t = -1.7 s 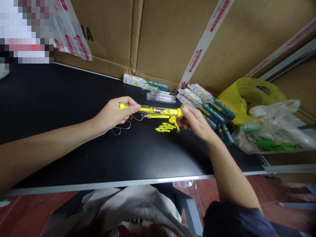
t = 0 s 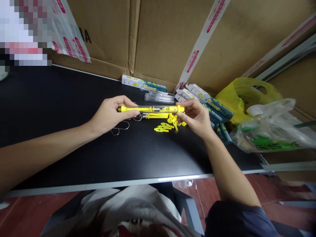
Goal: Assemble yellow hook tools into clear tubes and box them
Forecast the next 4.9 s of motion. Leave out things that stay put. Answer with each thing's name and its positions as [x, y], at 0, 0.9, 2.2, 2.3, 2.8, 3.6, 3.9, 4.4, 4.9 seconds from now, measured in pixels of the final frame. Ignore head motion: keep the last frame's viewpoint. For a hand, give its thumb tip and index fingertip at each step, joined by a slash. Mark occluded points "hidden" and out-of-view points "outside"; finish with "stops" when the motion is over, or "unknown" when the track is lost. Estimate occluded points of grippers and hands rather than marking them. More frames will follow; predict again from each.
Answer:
left hand: [140, 112]/[135, 109] [141, 113]/[136, 108] [139, 111]/[137, 107] [139, 111]/[137, 107] [139, 110]/[137, 107] [138, 105]/[136, 94] [140, 107]/[133, 102] [139, 105]/[130, 103] [139, 106]/[130, 103]
right hand: [176, 115]/[177, 106] [178, 108]/[179, 110] [174, 116]/[177, 109] [174, 116]/[177, 109] [175, 114]/[177, 108] [172, 114]/[175, 109] stops

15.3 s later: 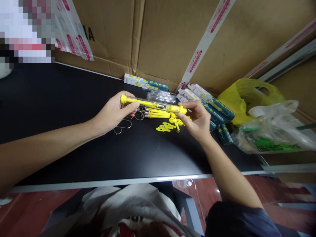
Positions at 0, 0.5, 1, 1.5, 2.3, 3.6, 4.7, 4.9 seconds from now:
yellow hook tool in clear tube: [154, 105] [154, 105] [154, 105] [154, 105] [154, 106] [160, 113] [157, 121] [154, 113]
left hand: [141, 105]/[135, 101] [140, 105]/[136, 101] [142, 105]/[136, 101] [142, 104]/[136, 101] [141, 106]/[136, 103] [149, 124]/[154, 110] [149, 130]/[157, 117] [148, 120]/[152, 115]
right hand: [177, 116]/[179, 107] [178, 119]/[181, 107] [177, 116]/[180, 108] [178, 117]/[181, 108] [176, 117]/[179, 108] [186, 106]/[186, 96] [183, 107]/[178, 102] [181, 110]/[178, 102]

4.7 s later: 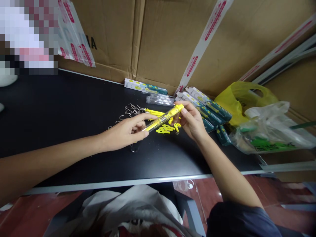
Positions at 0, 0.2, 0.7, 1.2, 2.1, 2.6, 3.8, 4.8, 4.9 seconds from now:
yellow hook tool in clear tube: [157, 123] [154, 116] [152, 115] [153, 116] [142, 128] [139, 131] [127, 108] [124, 115] [126, 120]
left hand: [149, 132]/[156, 119] [149, 122]/[151, 117] [148, 120]/[149, 114] [146, 119]/[148, 116] [147, 132]/[155, 119] [146, 133]/[158, 124] [139, 106]/[141, 95] [139, 101]/[138, 98] [141, 104]/[142, 104]
right hand: [181, 109]/[176, 105] [179, 112]/[176, 105] [182, 111]/[181, 110] [180, 115]/[179, 108] [161, 131]/[161, 122] [160, 131]/[163, 128] [153, 125]/[152, 124] [145, 113]/[147, 113] [150, 115]/[152, 115]

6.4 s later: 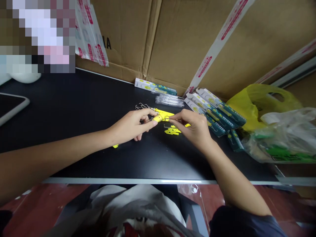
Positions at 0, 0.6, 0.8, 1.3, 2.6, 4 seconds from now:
yellow hook tool in clear tube: [140, 130] [138, 136] [135, 140] [134, 139] [136, 137] [138, 137]
metal wire loop handle: [168, 122] [164, 127] [163, 129] hidden [167, 112] [168, 112]
left hand: [157, 123]/[159, 119] [159, 130]/[158, 128] [161, 127]/[155, 130] [161, 125]/[155, 131] [156, 116]/[158, 129] [156, 115]/[158, 132]
right hand: [170, 120]/[170, 121] [166, 124]/[163, 125] [163, 126]/[161, 127] [163, 129]/[156, 129] [157, 123]/[166, 125] [160, 123]/[166, 128]

